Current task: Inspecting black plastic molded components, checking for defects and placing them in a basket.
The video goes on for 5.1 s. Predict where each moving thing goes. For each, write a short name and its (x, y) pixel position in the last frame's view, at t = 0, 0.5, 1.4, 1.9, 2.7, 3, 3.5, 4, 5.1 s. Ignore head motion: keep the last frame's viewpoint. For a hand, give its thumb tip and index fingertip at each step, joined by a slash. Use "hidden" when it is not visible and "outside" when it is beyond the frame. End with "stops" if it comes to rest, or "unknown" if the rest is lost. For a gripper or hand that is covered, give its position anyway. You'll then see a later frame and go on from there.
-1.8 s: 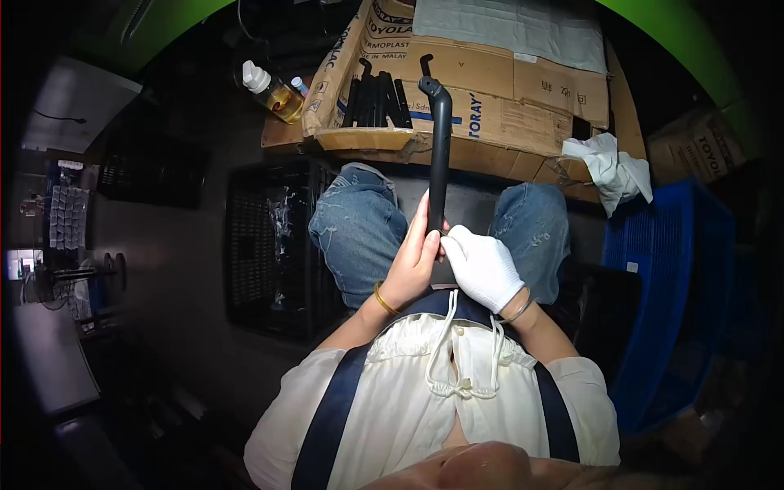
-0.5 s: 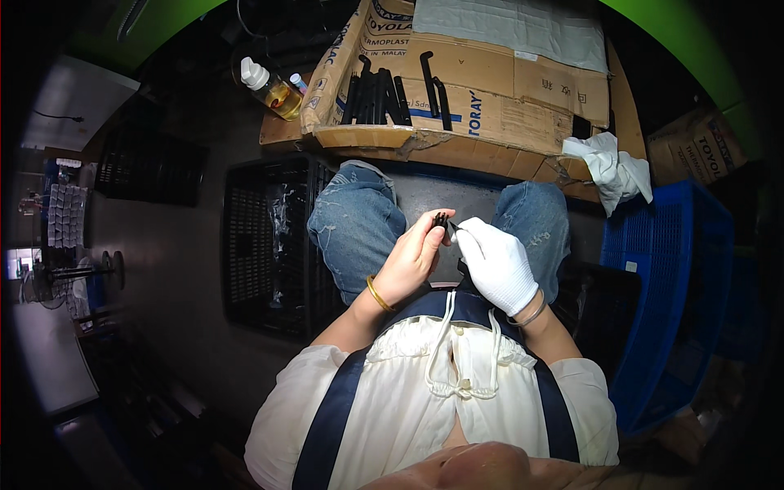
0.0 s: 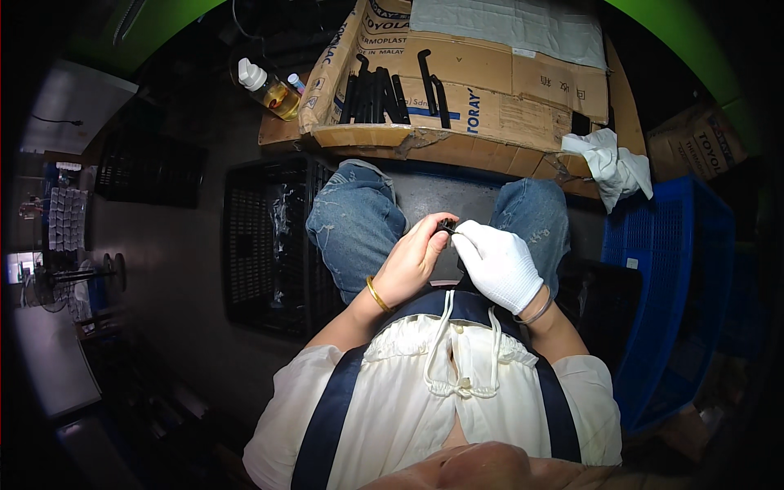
black plastic curved handle: (445, 228) (441, 237) (429, 221) (423, 216) (411, 233) (400, 245) (487, 230) hidden hidden
small trimming knife: (454, 230) (449, 232) (437, 234) (430, 239) hidden hidden hidden hidden hidden
left hand: (447, 233)/(452, 219) (444, 241)/(450, 229) (417, 240)/(411, 221) (420, 241)/(408, 221) (406, 235)/(406, 220) (344, 175)/(378, 181) (409, 182)/(446, 178) (527, 256)/(544, 231) (522, 249)/(532, 225)
right hand: (460, 242)/(460, 238) (482, 212)/(485, 214) (446, 241)/(442, 240) (433, 259)/(432, 251) (415, 229)/(420, 229) (412, 281)/(427, 264) (477, 267)/(490, 276) (532, 360)/(527, 371) (544, 362)/(532, 368)

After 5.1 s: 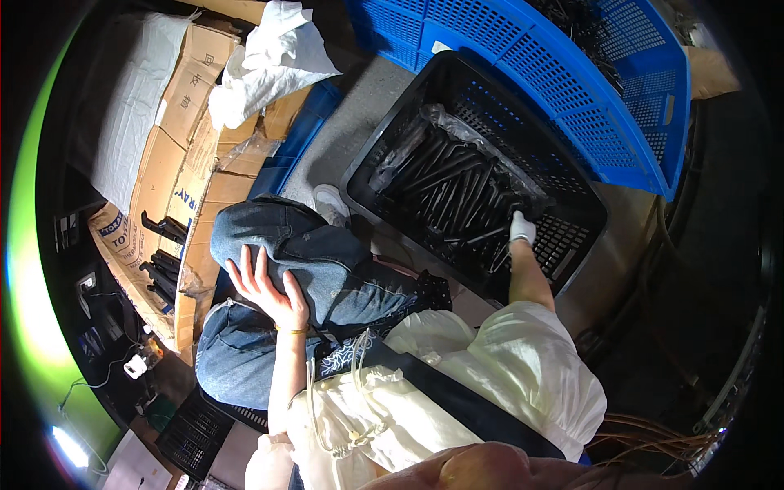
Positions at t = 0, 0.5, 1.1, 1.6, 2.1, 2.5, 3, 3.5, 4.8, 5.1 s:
black plastic curved handle: (160, 229) (160, 229) (160, 229) (160, 229) (160, 229) (160, 229) (160, 229) (160, 229) (162, 232) (184, 216)
black plastic curved handle: hidden hidden hidden hidden (462, 192) (474, 189) (504, 224) hidden hidden hidden
right hand: (517, 209)/(518, 221) (491, 228)/(503, 242) (495, 184)/(506, 193) (450, 162)/(464, 181) (466, 185)/(473, 186) (472, 192)/(472, 188) (504, 226)/(514, 227) (494, 195)/(499, 196) (287, 210)/(284, 194) (272, 245)/(271, 231)

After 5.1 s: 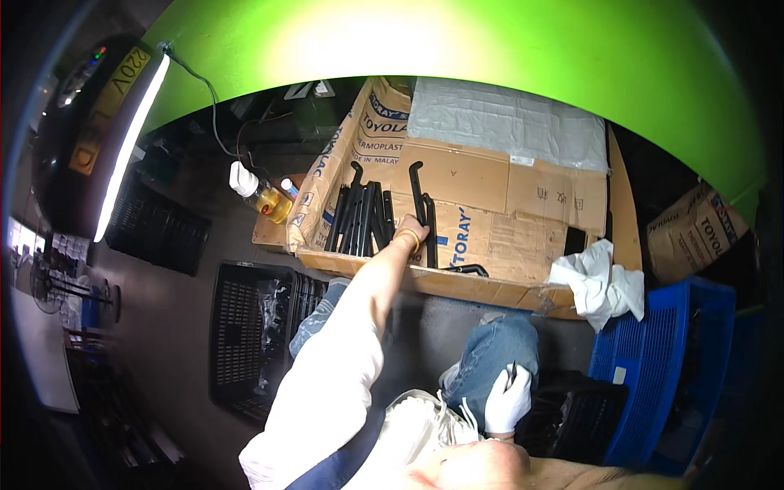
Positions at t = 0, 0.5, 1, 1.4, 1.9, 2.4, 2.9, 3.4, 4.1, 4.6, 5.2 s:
black plastic curved handle: (418, 202) (392, 194) (398, 285) (388, 319) (402, 324) (406, 324) (408, 325) (416, 367) (404, 347) (412, 354) (418, 357)
small trimming knife: (513, 374) (518, 364) (451, 337) (427, 368) (400, 386) (398, 380) (401, 379) (399, 387) (398, 399) stops
left hand: (425, 227)/(409, 218) (402, 196)/(406, 212) (375, 322)/(403, 311) (369, 359)/(398, 350) (381, 374)/(397, 350) (387, 378)/(393, 348) (395, 377)/(394, 347) (390, 383)/(412, 408) (370, 365)/(412, 365) (375, 367)/(413, 369) (380, 369)/(415, 376)
right hand: (503, 373)/(513, 367) (508, 369)/(519, 361) (449, 353)/(443, 337) (429, 377)/(422, 372) (407, 395)/(406, 390) (405, 390)/(405, 386) (393, 393)/(399, 392) (412, 365)/(414, 364) (400, 409)/(400, 402) stops

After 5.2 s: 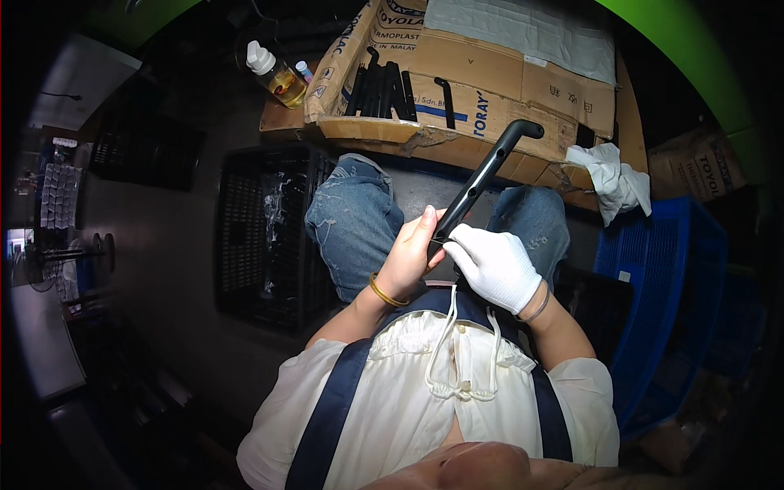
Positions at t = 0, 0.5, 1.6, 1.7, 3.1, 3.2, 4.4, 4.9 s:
black plastic curved handle: (473, 189) (473, 186) (475, 223) (464, 227) (446, 225) (446, 232) (430, 221) (434, 216)
small trimming knife: (445, 241) (444, 240) (547, 192) hidden hidden hidden (442, 237) (474, 216)
left hand: (431, 206)/(464, 218) (429, 204)/(464, 216) (438, 275)/(467, 253) (443, 263)/(460, 248) (445, 227)/(452, 229) (446, 232)/(454, 234) (433, 235)/(423, 235) (421, 239)/(421, 239)
right hand: (453, 250)/(454, 243) (451, 250)/(454, 243) (539, 160)/(532, 158) (517, 169)/(516, 172) (480, 219)/(482, 216) (493, 208)/(497, 206) (448, 246)/(447, 243) (469, 225)/(465, 222)

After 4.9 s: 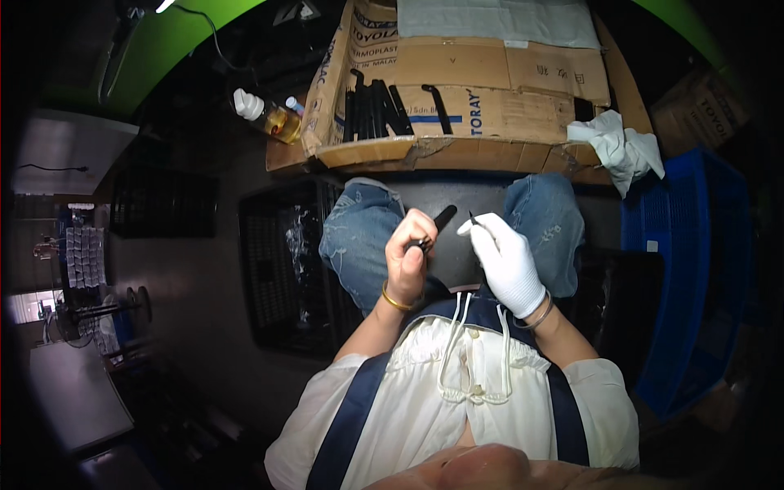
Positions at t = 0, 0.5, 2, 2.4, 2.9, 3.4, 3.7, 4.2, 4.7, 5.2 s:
black plastic curved handle: (432, 230) (418, 257) hidden hidden hidden hidden hidden hidden hidden hidden
black plastic curved handle: (440, 108) (440, 108) (440, 108) (440, 108) (440, 108) (431, 115) (446, 98) (466, 147) (444, 152) (440, 157)
small trimming knife: (474, 222) hidden hidden hidden hidden hidden (552, 172) (511, 193) (453, 223) (455, 223)
left hand: (421, 256)/(426, 254) (352, 198)/(385, 217) (485, 175)/(482, 162) (462, 198)/(459, 188) (434, 106)/(429, 92) (438, 125)/(435, 131) (436, 107)/(456, 114) (455, 203)/(469, 197) (428, 210)/(449, 191) (435, 215)/(447, 195)
right hand: (470, 232)/(467, 229) (444, 247)/(448, 243) (558, 279)/(554, 290) (548, 269)/(548, 279) (590, 269)/(588, 270) (610, 244)/(608, 237) (548, 179)/(542, 168) (467, 168)/(473, 171) (456, 230)/(459, 233) (454, 236)/(460, 238)

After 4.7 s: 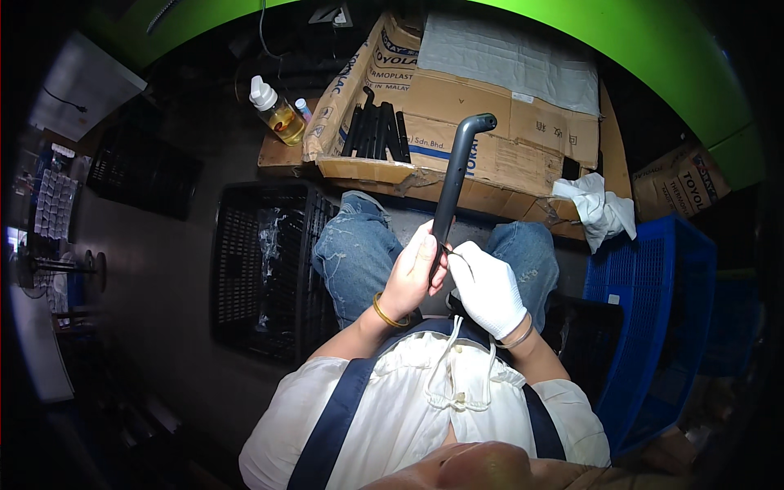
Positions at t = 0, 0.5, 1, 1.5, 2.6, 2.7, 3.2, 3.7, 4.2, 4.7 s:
black plastic curved handle: (452, 186) (447, 189) (478, 211) (449, 211) (471, 229) (471, 231) (471, 231) (469, 237) (469, 239) (459, 223)
small trimming knife: (450, 251) (448, 252) (486, 230) (451, 272) (440, 283) (440, 284) (436, 282) (442, 281) (443, 282) (469, 252)
left hand: (430, 236)/(447, 222) (434, 241)/(444, 225) (453, 246)/(470, 266) (422, 228)/(459, 239) (441, 241)/(468, 254) (442, 242)/(470, 256) (440, 241)/(467, 250) (442, 244)/(469, 255) (443, 246)/(469, 255) (434, 238)/(461, 239)
right hand: (453, 258)/(452, 261) (446, 263)/(450, 266) (461, 234)/(466, 229) (460, 282)/(458, 276) (449, 293)/(452, 286) (450, 297)/(452, 287) (449, 298)/(452, 287) (449, 292)/(451, 287) (449, 291)/(452, 288) (439, 266)/(459, 252)

